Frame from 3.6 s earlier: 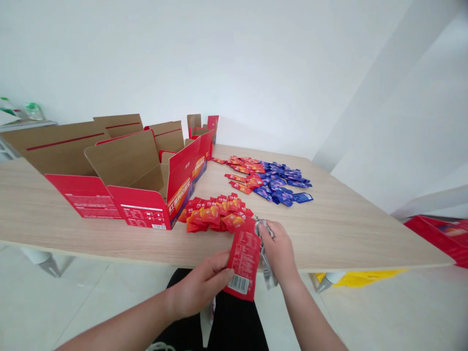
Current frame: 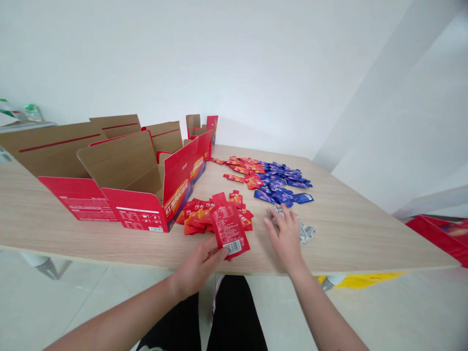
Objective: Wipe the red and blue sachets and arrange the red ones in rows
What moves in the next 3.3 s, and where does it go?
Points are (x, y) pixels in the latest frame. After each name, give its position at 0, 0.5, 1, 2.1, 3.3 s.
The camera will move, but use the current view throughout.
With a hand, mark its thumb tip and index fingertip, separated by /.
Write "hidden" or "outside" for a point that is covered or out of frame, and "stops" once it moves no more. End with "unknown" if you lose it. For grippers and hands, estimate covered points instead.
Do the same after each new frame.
grey striped cloth: (298, 227) (262, 240) hidden (233, 256) (232, 219)
red sachet: (229, 228) (234, 241) (247, 251) hidden hidden
left hand: (232, 247)/(238, 251) (236, 258)/(241, 263) (238, 280)/(245, 283) (255, 262)/(251, 273) (203, 208)/(198, 199)
right hand: (264, 222)/(264, 215) (267, 247)/(266, 233) unknown

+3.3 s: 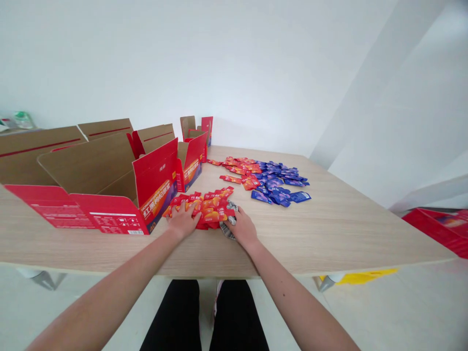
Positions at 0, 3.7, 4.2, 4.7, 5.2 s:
grey striped cloth: (229, 221) (267, 217) (267, 217) (267, 217) (272, 211)
red sachet: hidden (223, 247) (205, 244) (203, 248) (215, 241)
left hand: (199, 212)/(195, 202) (222, 248)/(226, 256) (201, 244)/(205, 241) (195, 247)/(197, 243) (216, 241)/(216, 244)
right hand: (225, 219)/(227, 211) (243, 242)/(250, 235) unknown

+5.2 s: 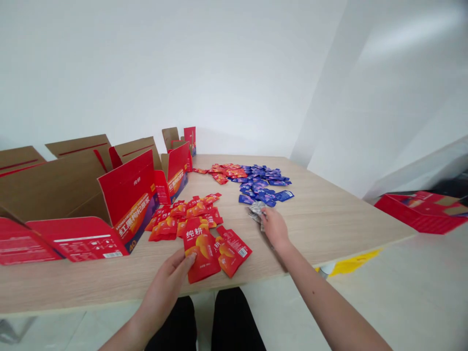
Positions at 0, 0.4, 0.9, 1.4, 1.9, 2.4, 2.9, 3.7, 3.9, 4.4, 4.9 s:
grey striped cloth: (258, 214) (226, 239) (253, 282) (254, 258) (253, 235) (270, 259) (269, 259) (271, 284) outside (282, 263) (268, 255)
red sachet: (200, 252) (229, 283) (248, 244) (259, 269) (250, 291) (168, 219) hidden hidden hidden hidden hidden
red sachet: (226, 256) (226, 256) (226, 256) (226, 256) (226, 256) (226, 256) (228, 271) hidden (253, 307) (239, 279) (205, 238)
left hand: (200, 252)/(203, 255) (238, 264)/(237, 277) (244, 271)/(251, 263) (249, 282)/(242, 311) (245, 285)/(234, 315) (179, 229)/(176, 232) (227, 294)/(242, 273) (229, 286)/(244, 260) (244, 314)/(273, 313) (236, 280)/(234, 303) (203, 243)/(201, 257)
right hand: (262, 215)/(258, 212) (231, 248)/(226, 244) (254, 245)/(254, 228) (286, 231)/(277, 227) (254, 244)/(251, 243) (277, 237)/(270, 239) (272, 240)/(271, 238) (272, 255)/(261, 255) (262, 261)/(245, 263) (293, 252)/(282, 244) (273, 236)/(266, 238)

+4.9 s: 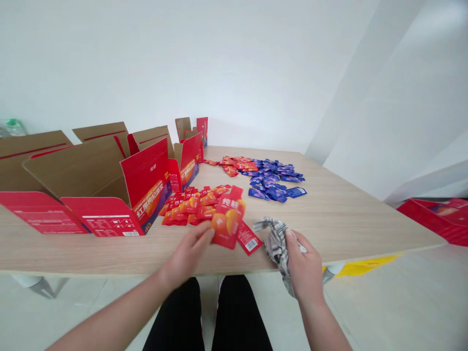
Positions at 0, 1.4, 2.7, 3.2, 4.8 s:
grey striped cloth: (277, 247) (259, 236) (252, 243) (260, 243) (233, 319)
red sachet: (248, 239) (253, 273) (244, 279) (176, 204) hidden
left hand: (214, 228)/(212, 241) (250, 238)/(264, 245) (253, 281)/(257, 294) (176, 212)/(177, 213) unknown
right hand: (284, 228)/(276, 230) (253, 250)/(247, 247) (242, 256)/(237, 247) (260, 234)/(254, 240) (233, 302)/(229, 309)

